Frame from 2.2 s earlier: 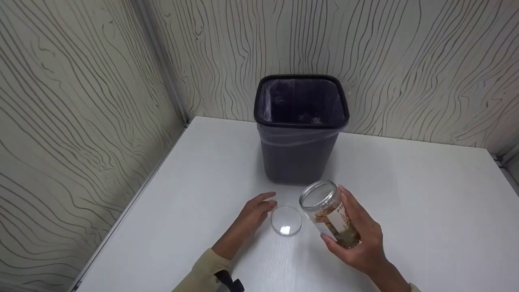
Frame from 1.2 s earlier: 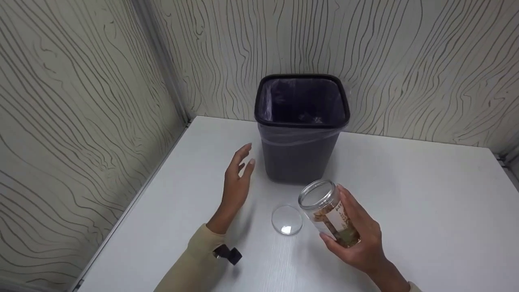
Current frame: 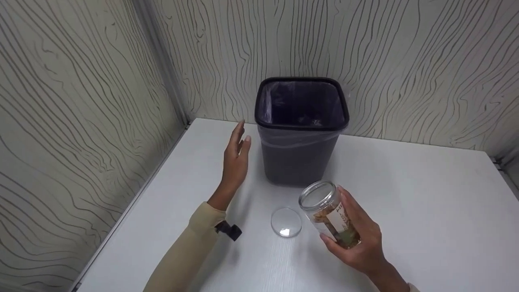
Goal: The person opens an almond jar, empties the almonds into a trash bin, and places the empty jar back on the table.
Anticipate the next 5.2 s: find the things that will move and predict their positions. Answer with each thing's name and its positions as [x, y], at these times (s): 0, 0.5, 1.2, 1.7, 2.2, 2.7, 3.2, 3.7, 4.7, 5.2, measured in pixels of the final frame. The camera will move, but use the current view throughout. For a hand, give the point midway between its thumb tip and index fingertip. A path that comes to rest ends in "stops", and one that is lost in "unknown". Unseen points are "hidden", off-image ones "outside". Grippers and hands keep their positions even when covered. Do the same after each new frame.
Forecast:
clear plastic almond jar: [329, 215] [329, 216] [328, 215] [328, 216] [328, 216] [328, 215] [328, 215] [329, 216] [342, 201] [352, 182]
left hand: [252, 135] [254, 127] [263, 119] [265, 115] [267, 110] stops
right hand: [338, 223] [337, 223] [336, 224] [336, 224] [336, 224] [336, 224] [336, 224] [337, 224] [349, 209] [360, 191]

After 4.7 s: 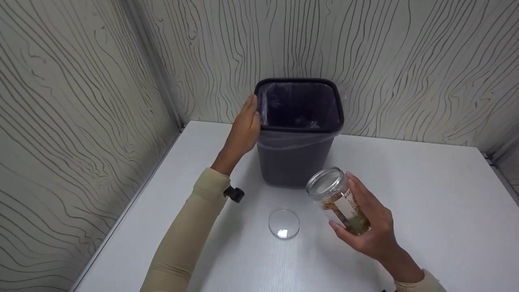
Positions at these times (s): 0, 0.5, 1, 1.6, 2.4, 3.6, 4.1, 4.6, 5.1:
clear plastic almond jar: [339, 201] [349, 183] [354, 172] [357, 164] [359, 151] [360, 143] [363, 139] [366, 135] [366, 132]
right hand: [346, 210] [356, 192] [360, 181] [366, 173] [368, 159] [368, 150] [370, 147] [374, 144] [375, 141]

